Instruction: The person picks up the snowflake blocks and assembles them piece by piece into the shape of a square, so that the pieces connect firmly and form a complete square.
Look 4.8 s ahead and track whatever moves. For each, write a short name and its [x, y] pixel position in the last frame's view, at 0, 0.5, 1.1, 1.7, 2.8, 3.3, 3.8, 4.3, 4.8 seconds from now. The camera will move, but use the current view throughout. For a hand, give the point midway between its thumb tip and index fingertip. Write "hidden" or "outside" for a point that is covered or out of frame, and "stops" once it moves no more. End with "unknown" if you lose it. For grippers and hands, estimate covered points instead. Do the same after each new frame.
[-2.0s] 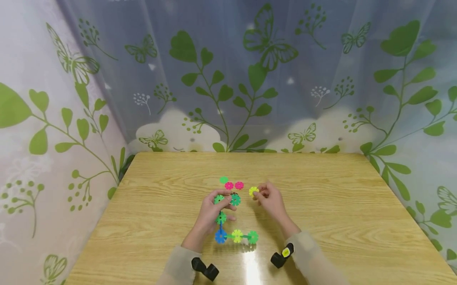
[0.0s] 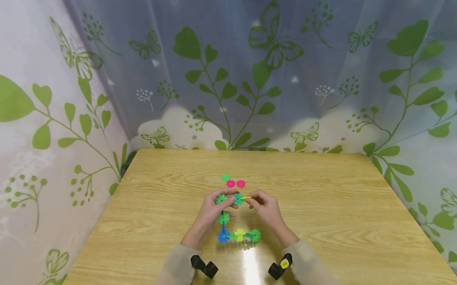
yellow snowflake block: [246, 198] [243, 199] [241, 198] [241, 199] [240, 199] [239, 198] [237, 196] stops
brown snowflake block: [238, 192] [238, 192] [238, 192] [238, 192] [242, 190] [246, 188] [249, 189] [247, 190] [246, 191]
right hand: [246, 197] [243, 197] [244, 190] [241, 192] [243, 187] [248, 186] [250, 186] [249, 187] [246, 188]

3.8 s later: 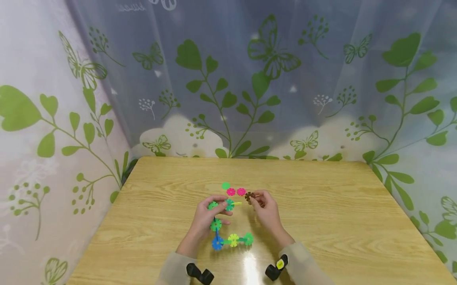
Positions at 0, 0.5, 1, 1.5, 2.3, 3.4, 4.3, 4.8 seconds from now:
partly built snowflake block frame: [216, 226] [217, 224] [218, 224] [220, 225] [232, 231] [232, 241] [226, 237] [223, 237]
brown snowflake block: [248, 196] [247, 197] [245, 198] [246, 198] [246, 196] [235, 200] [226, 199] [223, 199]
left hand: [228, 197] [227, 196] [228, 195] [230, 197] [235, 203] [235, 199] [226, 195] [223, 195]
right hand: [250, 193] [249, 194] [246, 195] [244, 196] [247, 191] [237, 196] [245, 188] [242, 188]

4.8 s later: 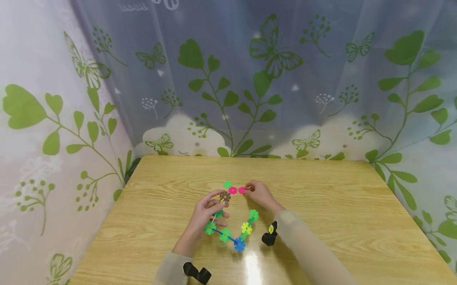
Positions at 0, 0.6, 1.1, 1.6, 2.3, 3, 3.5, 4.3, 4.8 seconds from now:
partly built snowflake block frame: [225, 235] [224, 235] [225, 234] [227, 233] [231, 232] stops
right hand: [244, 186] [243, 187] [246, 190] [250, 189] [243, 192] [240, 195] [240, 195] [238, 195] [236, 195]

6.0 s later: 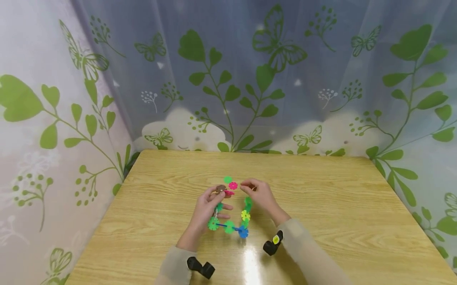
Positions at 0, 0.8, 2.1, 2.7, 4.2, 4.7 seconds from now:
pink snowflake block: [233, 185] [232, 185] [245, 182] [241, 186] [241, 190] [240, 189]

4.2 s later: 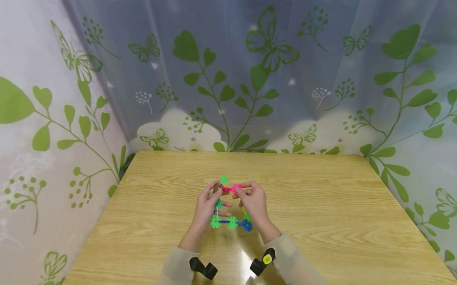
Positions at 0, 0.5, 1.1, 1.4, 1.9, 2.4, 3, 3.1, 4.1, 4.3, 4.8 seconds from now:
partly built snowflake block frame: [233, 223] [233, 224] [231, 225] [229, 224] [229, 224] [226, 227] [222, 230] stops
brown snowflake block: [218, 188] [220, 189] [218, 189] [215, 189] [214, 189] [214, 190] [212, 194] stops
pink snowflake block: [226, 191] [227, 191] [226, 191] [224, 192] [223, 193] [222, 194] [222, 198] stops
pink snowflake block: [236, 189] [235, 189] [233, 189] [232, 190] [229, 191] [230, 193] [229, 197] [228, 198] stops
left hand: [222, 182] [223, 183] [223, 183] [222, 183] [224, 186] [221, 184] [221, 188] stops
right hand: [236, 185] [235, 186] [233, 186] [232, 187] [233, 186] [238, 179] [230, 176] [230, 176] [223, 179] [225, 181] [230, 182]

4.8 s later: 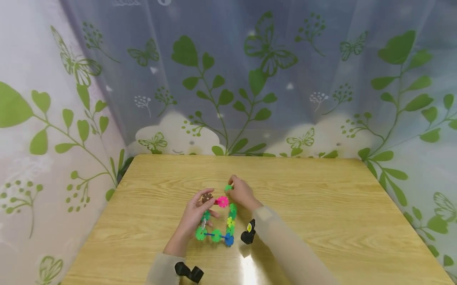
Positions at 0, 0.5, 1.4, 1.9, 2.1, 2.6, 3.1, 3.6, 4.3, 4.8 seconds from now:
partly built snowflake block frame: [216, 235] [219, 234] [221, 232] [224, 232] [224, 232] [225, 233] [225, 235] [224, 232] stops
green snowflake block: [228, 188] [232, 190] [234, 197] [234, 197] [235, 197] [234, 198] [233, 200] [233, 196] stops
right hand: [228, 186] [231, 186] [234, 194] [236, 195] [236, 196] [234, 196] [231, 197] [233, 194] [242, 193] [243, 193]

